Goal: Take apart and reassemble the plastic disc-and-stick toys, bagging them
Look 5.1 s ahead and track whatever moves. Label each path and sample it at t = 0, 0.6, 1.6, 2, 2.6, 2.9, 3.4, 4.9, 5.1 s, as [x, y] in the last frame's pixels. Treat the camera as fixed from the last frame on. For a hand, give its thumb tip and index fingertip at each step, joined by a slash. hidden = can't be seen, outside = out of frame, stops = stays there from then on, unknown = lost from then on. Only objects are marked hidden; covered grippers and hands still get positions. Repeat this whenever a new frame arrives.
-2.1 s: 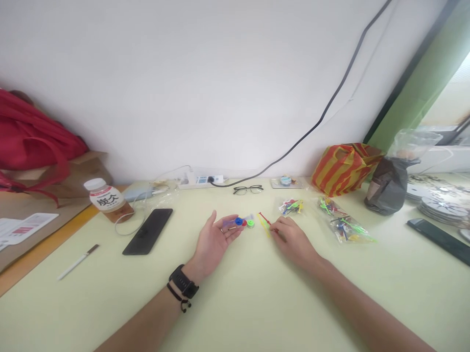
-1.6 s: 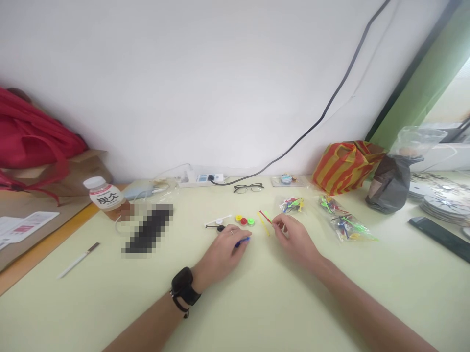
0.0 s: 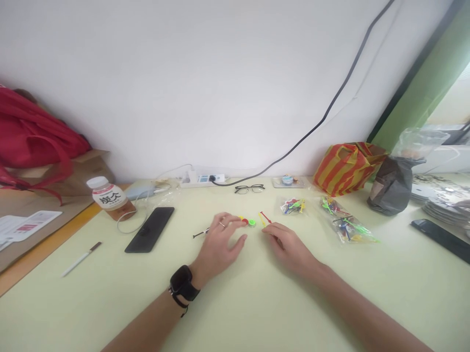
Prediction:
green plastic disc: [252, 223] [258, 231] [251, 244] [254, 246] [250, 242] [253, 245] [251, 244] [253, 237] [254, 238]
green plastic stick: [281, 235] [279, 236] [249, 248] [263, 241] [245, 241] [253, 245] stops
left hand: [242, 236]/[246, 229] [251, 251]/[255, 238] [258, 251]/[258, 247] [258, 251]/[261, 249] [257, 248]/[253, 242] [256, 251]/[256, 245] [254, 249]/[253, 245] [253, 239]/[252, 234] [252, 239]/[252, 234]
right hand: [274, 238]/[261, 236] [270, 235]/[274, 243] [265, 244]/[261, 245] [262, 245]/[260, 243] [258, 247]/[255, 240] [262, 237]/[260, 234] [262, 238]/[260, 237] [264, 238]/[270, 207] [264, 238]/[262, 236]

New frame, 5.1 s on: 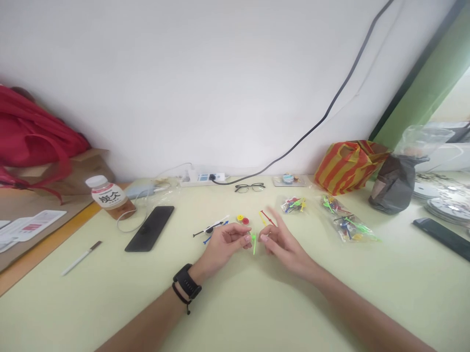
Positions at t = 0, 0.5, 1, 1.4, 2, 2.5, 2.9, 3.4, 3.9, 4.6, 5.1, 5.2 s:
green plastic disc: [253, 238] [251, 236] [250, 243] [251, 249] [250, 251] [246, 249] [246, 250] [231, 238] [220, 229] stops
green plastic stick: [254, 243] [251, 237] [251, 242] [252, 249] [249, 254] [247, 250] [248, 250] [231, 238] [218, 230] stops
yellow plastic disc: [240, 218] [240, 218] [240, 218] [240, 218] [240, 218] [240, 218] [240, 218] [240, 218] [240, 218] [246, 232] [250, 242] [253, 247]
yellow plastic stick: [264, 220] [264, 220] [261, 223] [263, 227] [267, 225] [269, 226] [269, 226] [277, 224] [262, 227] [253, 226] [275, 222] [273, 222]
left hand: [251, 238]/[251, 233] [249, 235]/[249, 231] [253, 239]/[255, 236] [255, 245]/[257, 244] [255, 249]/[258, 248] [251, 241]/[256, 248] [256, 253]/[258, 255] [240, 235]/[244, 236] [249, 249]/[251, 251] [247, 244]/[249, 220] [251, 248]/[257, 244] [255, 254]/[257, 248]
right hand: [264, 237]/[262, 235] [267, 239]/[264, 236] [269, 241]/[262, 239] [275, 235]/[266, 234] [274, 230]/[266, 222] [271, 231]/[265, 222] [271, 224]/[270, 231] [273, 224]/[277, 226] [270, 230]/[264, 233] [265, 242]/[257, 236] [275, 227]/[271, 231] [276, 224]/[271, 225]

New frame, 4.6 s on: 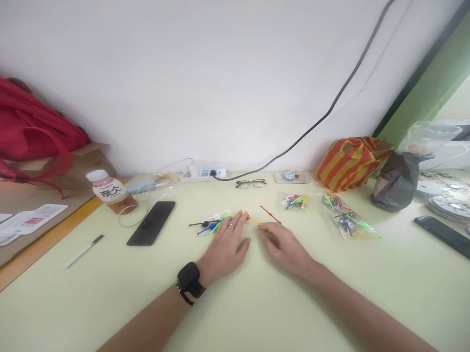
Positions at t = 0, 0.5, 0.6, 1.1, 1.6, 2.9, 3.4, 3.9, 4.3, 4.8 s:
yellow plastic disc: [247, 227] [252, 238] [254, 243] [258, 237] [258, 238] [252, 230] [256, 240] [261, 243] [257, 235] [252, 228]
yellow plastic stick: [256, 222] [277, 218] [275, 217] [253, 239] [266, 235] [250, 230] [256, 241] [260, 247] [257, 237] [253, 229]
left hand: [248, 239]/[251, 216] [253, 244]/[258, 239] [256, 249]/[258, 243] [265, 253]/[261, 239] [264, 246]/[264, 240] [256, 235]/[251, 232] [258, 245]/[258, 244] [264, 247]/[261, 246] [257, 236]/[256, 230] [253, 231]/[251, 225]
right hand: [266, 238]/[258, 232] [276, 223]/[272, 227] [277, 220]/[273, 221] [268, 234]/[266, 237] [267, 239]/[262, 237] [260, 240]/[255, 232] [266, 229]/[263, 226] [266, 228]/[263, 224] [269, 230]/[262, 216] [270, 222]/[284, 250]

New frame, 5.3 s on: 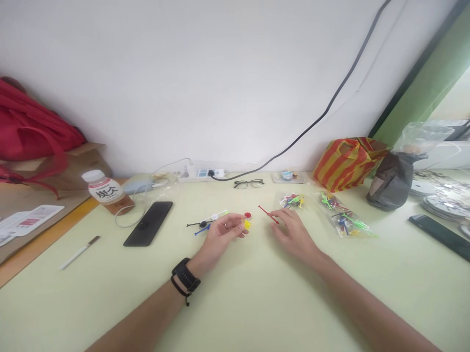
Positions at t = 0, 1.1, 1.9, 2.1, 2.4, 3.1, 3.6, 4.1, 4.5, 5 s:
yellow plastic disc: [247, 225] [253, 236] [253, 237] [253, 236] [251, 233] [238, 222] [237, 231] [229, 224] stops
yellow plastic stick: [248, 225] [253, 236] [255, 240] [255, 238] [252, 236] [235, 220] [234, 233] [227, 227] [225, 223] [225, 223]
red plastic disc: [248, 215] [248, 215] [248, 215] [247, 215] [252, 216] [254, 218] [252, 218] [253, 219] [253, 223] [249, 231]
red plastic stick: [269, 214] [266, 219] [256, 218] [256, 219] [261, 219] [262, 221] [261, 221] [261, 222] [262, 225] [259, 231]
left hand: [247, 225]/[247, 221] [254, 236]/[255, 236] [254, 237]/[254, 237] [254, 236]/[254, 237] [250, 233]/[251, 232] [243, 226]/[238, 222] [239, 233]/[236, 231] [235, 225]/[238, 227] [250, 243]/[252, 244] [249, 241]/[250, 228]
right hand: [273, 225]/[269, 219] [277, 224]/[268, 223] [267, 234]/[256, 222] [267, 234]/[256, 224] [268, 230]/[262, 227] [269, 229]/[265, 232] [270, 232]/[264, 231] [269, 232]/[264, 233] [274, 233]/[267, 235] [273, 237]/[264, 242]

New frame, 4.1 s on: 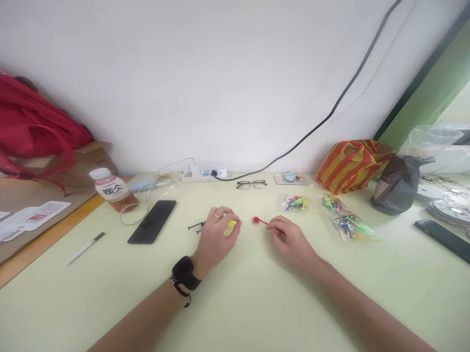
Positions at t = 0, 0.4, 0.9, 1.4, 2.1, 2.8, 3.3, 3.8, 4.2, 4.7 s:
red plastic disc: [256, 220] [256, 224] [252, 231] [246, 232] [254, 241] [255, 240] [261, 241] [258, 233] stops
red plastic stick: [265, 223] [266, 226] [263, 231] [259, 228] [256, 239] [252, 242] [261, 246] [260, 235] stops
left hand: [239, 225]/[241, 227] [252, 244]/[254, 244] [252, 241]/[253, 228] [254, 237]/[252, 236] [261, 246]/[262, 245] [256, 243]/[254, 243] [263, 246]/[262, 244] [257, 236]/[256, 230] stops
right hand: [272, 233]/[267, 234] [277, 234]/[270, 236] [276, 239]/[267, 243] [268, 230]/[266, 234] [264, 234]/[261, 227] [266, 229]/[263, 227] [268, 226]/[265, 223] [271, 227]/[270, 204] [271, 223]/[284, 247] [262, 235]/[261, 235]

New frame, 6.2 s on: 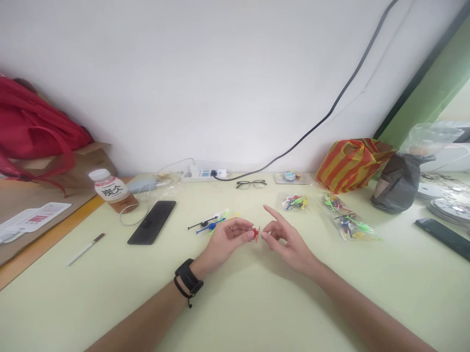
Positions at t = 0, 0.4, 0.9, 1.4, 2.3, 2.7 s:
blue disc-and-stick toy: [211, 226] [211, 226] [211, 226] [226, 225] [237, 243] [238, 244]
green plastic disc: hidden hidden hidden [230, 221] [242, 244] [243, 245]
green plastic stick: hidden hidden hidden [228, 224] [242, 245] [243, 246]
yellow plastic disc: hidden hidden hidden [236, 219] [248, 240] [250, 242]
yellow plastic stick: hidden hidden hidden [235, 219] [252, 239] [254, 241]
red plastic disc: [256, 234] [256, 235] [262, 232] [259, 239] [259, 239] [259, 243]
black disc-and-stick toy: [204, 224] [204, 224] [204, 224] [218, 229] [242, 237] [242, 239]
white disc-and-stick toy: [222, 215] [222, 215] hidden hidden [255, 234] [256, 235]
left hand: [257, 235]/[255, 229] [256, 236]/[255, 231] [247, 229]/[248, 220] [232, 223]/[233, 216] [253, 255]/[254, 227] [255, 254]/[258, 226]
right hand: [264, 235]/[258, 223] [263, 235]/[264, 233] [264, 234]/[261, 237] stops

